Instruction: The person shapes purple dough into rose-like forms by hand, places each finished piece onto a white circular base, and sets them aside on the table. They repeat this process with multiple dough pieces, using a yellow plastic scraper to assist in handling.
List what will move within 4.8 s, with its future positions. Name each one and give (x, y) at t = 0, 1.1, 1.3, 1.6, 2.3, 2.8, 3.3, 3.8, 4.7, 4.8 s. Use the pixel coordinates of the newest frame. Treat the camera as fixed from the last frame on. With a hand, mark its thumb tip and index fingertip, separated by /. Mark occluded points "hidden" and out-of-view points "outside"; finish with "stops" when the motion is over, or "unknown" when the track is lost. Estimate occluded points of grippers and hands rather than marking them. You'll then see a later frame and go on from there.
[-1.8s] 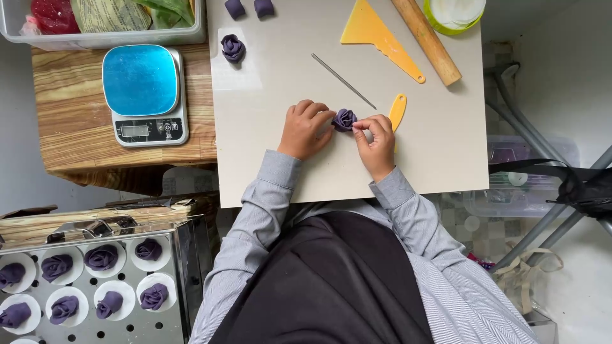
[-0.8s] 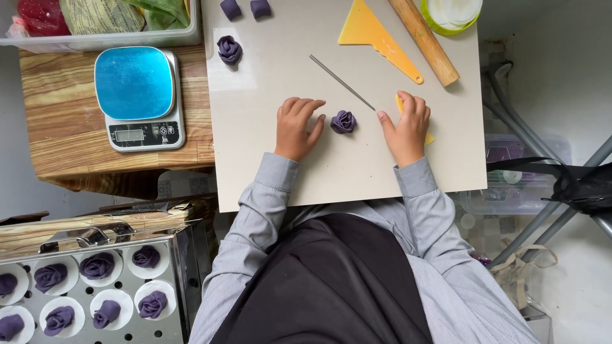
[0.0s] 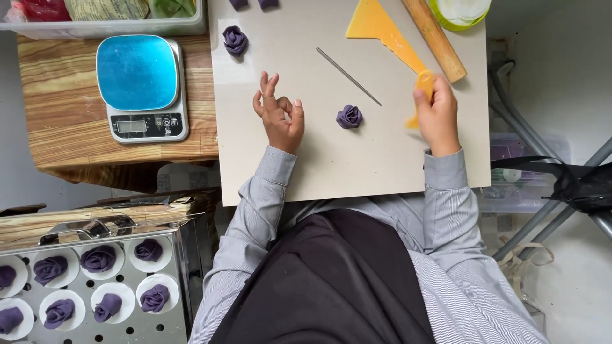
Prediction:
purple dough rose: (349, 118) (349, 118) (351, 118) (349, 137) (346, 120) (332, 112) (311, 100) (302, 98) (294, 86) (293, 86)
small yellow plastic scraper: (422, 99) (350, 83) (352, 88) (358, 106) (377, 113) (369, 117) (397, 110) (368, 116) (337, 104) (334, 110)
left hand: (298, 102)/(278, 77) (297, 90)/(285, 69) (298, 92)/(285, 70) (294, 95)/(286, 73) (352, 143)/(343, 104) (345, 126)/(334, 95) (328, 110)/(313, 81) (318, 105)/(302, 80) (307, 101)/(285, 73) (307, 100)/(284, 73)
right hand: (420, 88)/(424, 87) (346, 72)/(347, 64) (350, 78)/(353, 69) (352, 98)/(359, 90) (386, 102)/(395, 97) (377, 111)/(393, 103) (404, 97)/(413, 92) (373, 104)/(380, 100) (337, 89)/(342, 85) (326, 99)/(331, 94)

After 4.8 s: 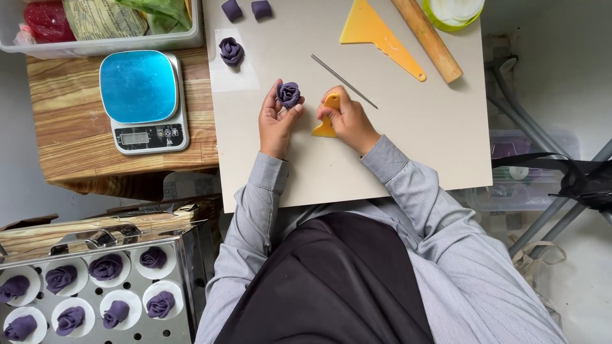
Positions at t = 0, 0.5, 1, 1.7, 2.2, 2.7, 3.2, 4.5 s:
small yellow plastic scraper: (328, 117) (337, 154) (401, 113) (393, 114) stops
left hand: (302, 108)/(279, 82) (299, 107)/(277, 82) (301, 106)/(279, 81) (300, 105)/(288, 83) (306, 107)/(293, 80) (305, 107)/(291, 79) (305, 106)/(289, 79) (303, 108)/(282, 81)
right hand: (320, 106)/(325, 101) (327, 152)/(320, 136) (400, 97)/(410, 70) (465, 2)/outside (454, 1)/outside (448, 2)/outside (437, 14)/outside (335, 120)/(333, 106)

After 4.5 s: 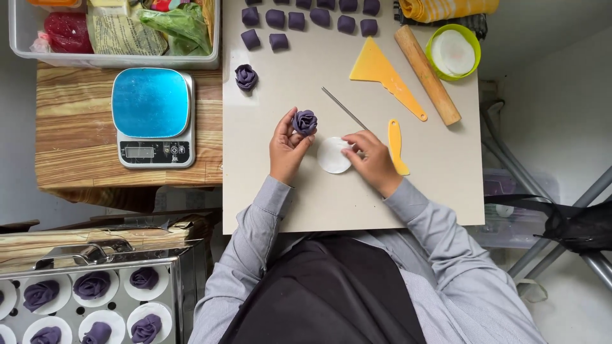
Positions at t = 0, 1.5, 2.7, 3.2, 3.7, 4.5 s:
purple dough rose: (305, 122) (334, 152) stops
left hand: (313, 138)/(295, 110) (336, 163)/(337, 139) (341, 169)/(333, 139) (340, 167)/(326, 147) (346, 167)/(326, 149) (331, 152)/(325, 148)
right hand: (343, 151)/(342, 138) (345, 159)/(343, 147) (359, 156)/(349, 150) stops

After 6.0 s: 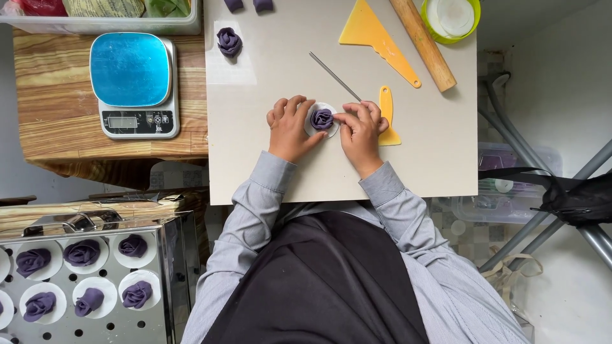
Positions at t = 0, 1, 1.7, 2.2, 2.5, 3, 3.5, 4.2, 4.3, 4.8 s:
purple dough rose: (322, 118) (245, 87) (225, 77) stops
white paper circle: (322, 120) (247, 90) (229, 80) stops
white paper circle: hidden hidden hidden hidden hidden hidden hidden (456, 13) (458, 13) (360, 68)
left hand: (322, 135)/(314, 105) (277, 132)/(247, 104) (266, 121)/(230, 95) (239, 64)/(196, 37) (244, 57)/(214, 48) (243, 49)/(215, 38) (239, 50)/(218, 37) stops
right hand: (344, 123)/(335, 120) (351, 118)/(340, 116) (349, 118)/(340, 117) (348, 118)/(341, 116) (346, 117)/(338, 116) (414, 61)/(410, 58) (450, 12)/outside (477, 13)/(478, 4) (480, 11)/(481, 5) (372, 74)/(376, 69)

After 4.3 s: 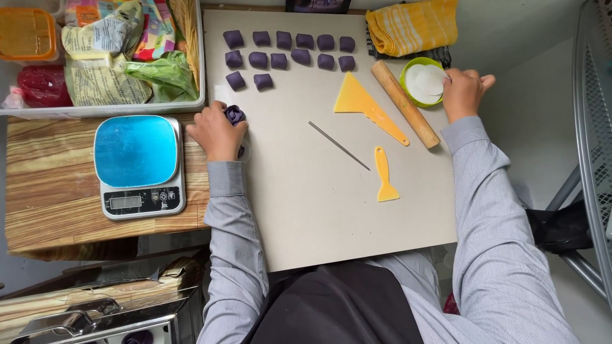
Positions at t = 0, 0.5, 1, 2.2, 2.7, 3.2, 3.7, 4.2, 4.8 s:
purple dough rose: (233, 116) (234, 116) (236, 117) (332, 192) (327, 206) stops
white paper circle: (430, 82) (359, 138) (319, 194) (328, 200) stops
left hand: (242, 126)/(224, 111) (242, 127)/(227, 113) (241, 128)/(230, 113) (336, 208)/(331, 170) (340, 211)/(325, 195) (337, 204)/(323, 195) (326, 213)/(322, 191) stops
right hand: (448, 81)/(449, 77) (371, 142)/(374, 139) (329, 188)/(327, 176) (333, 189)/(333, 182) (334, 194)/(333, 188) stops

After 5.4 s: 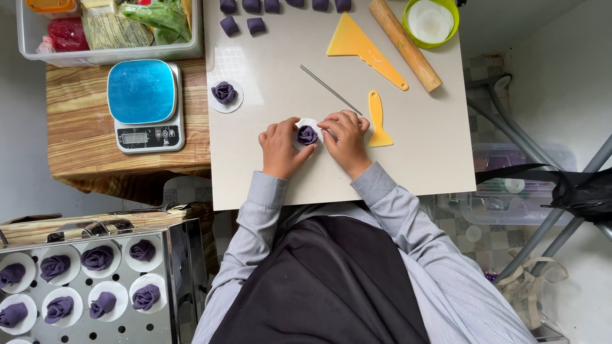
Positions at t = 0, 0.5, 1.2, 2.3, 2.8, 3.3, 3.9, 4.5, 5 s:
purple dough rose: (306, 135) (306, 136) (277, 83) (226, 57) stops
white paper circle: (307, 135) (306, 135) (277, 84) (227, 59) stops
left hand: (314, 146)/(299, 122) (318, 176)/(307, 153) (316, 128)/(286, 95) (296, 83)/(236, 56) (297, 81)/(236, 55) (294, 79)/(277, 67) (270, 43)/(272, 12) (254, 26)/(259, 21) (267, 27)/(258, 21)
right hand: (323, 129)/(319, 127) (332, 154)/(320, 150) (335, 150)/(325, 148) (332, 149)/(325, 147) (333, 149)/(325, 147) (329, 148)/(325, 145) (332, 144)/(325, 144) stops

